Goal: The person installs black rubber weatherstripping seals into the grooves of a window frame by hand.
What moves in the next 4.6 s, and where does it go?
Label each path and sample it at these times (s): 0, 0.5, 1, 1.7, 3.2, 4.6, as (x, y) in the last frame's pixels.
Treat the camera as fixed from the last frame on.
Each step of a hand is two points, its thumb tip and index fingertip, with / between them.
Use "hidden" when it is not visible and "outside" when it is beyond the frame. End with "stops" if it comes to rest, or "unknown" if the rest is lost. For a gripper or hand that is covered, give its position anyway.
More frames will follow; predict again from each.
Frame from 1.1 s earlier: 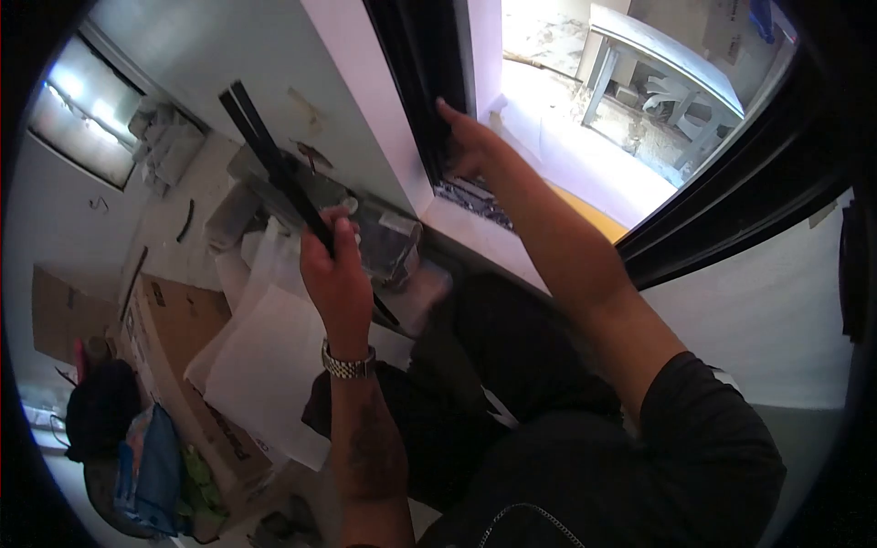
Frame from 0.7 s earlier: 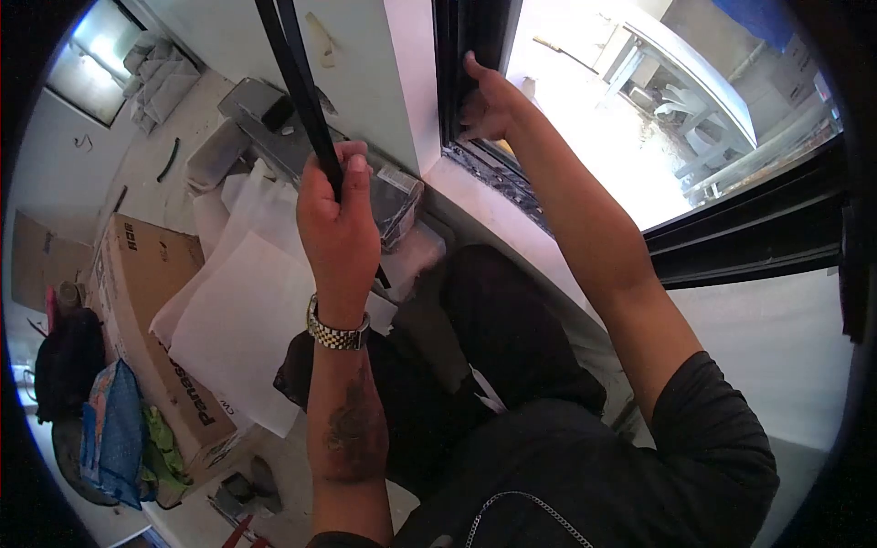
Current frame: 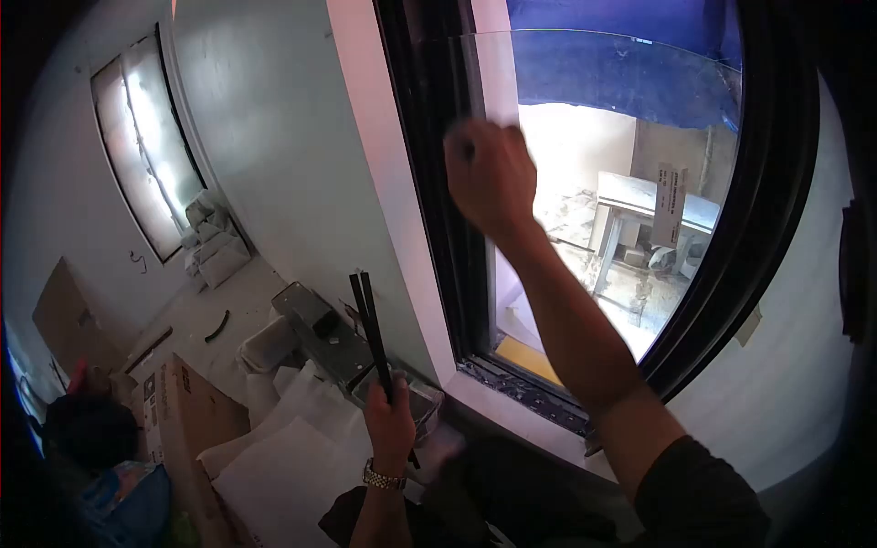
bundle of black seal strips: (384, 367) (371, 370) (371, 371) (388, 378) (36, 226) (74, 99)
single thin black seal strip: hidden (493, 200) (509, 229) (484, 325) outside outside
left hand: (399, 381)/(398, 378) (392, 387)/(393, 382) (392, 386)/(395, 382) (414, 390)/(418, 387) unknown
right hand: (455, 145)/(461, 141) (507, 50)/(508, 41) (541, 53)/(537, 29) (499, 154)/(467, 151) outside outside

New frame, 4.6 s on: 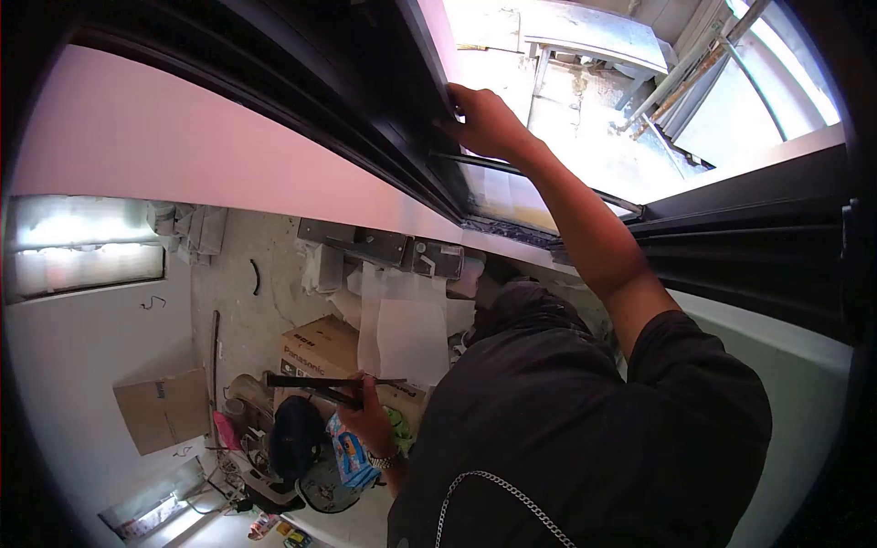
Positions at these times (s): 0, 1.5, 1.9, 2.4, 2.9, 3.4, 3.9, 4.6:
bundle of black seal strips: (329, 389) (32, 288) hidden hidden (127, 262) (264, 242) (370, 204) hidden
right hand: (439, 122)/(439, 103) (413, 147)/(405, 135) (413, 120)/(408, 110) (418, 124)/(427, 123) (433, 162)/(438, 156) (421, 163)/(430, 152) (434, 166)/(432, 160) (475, 151)/(476, 152)

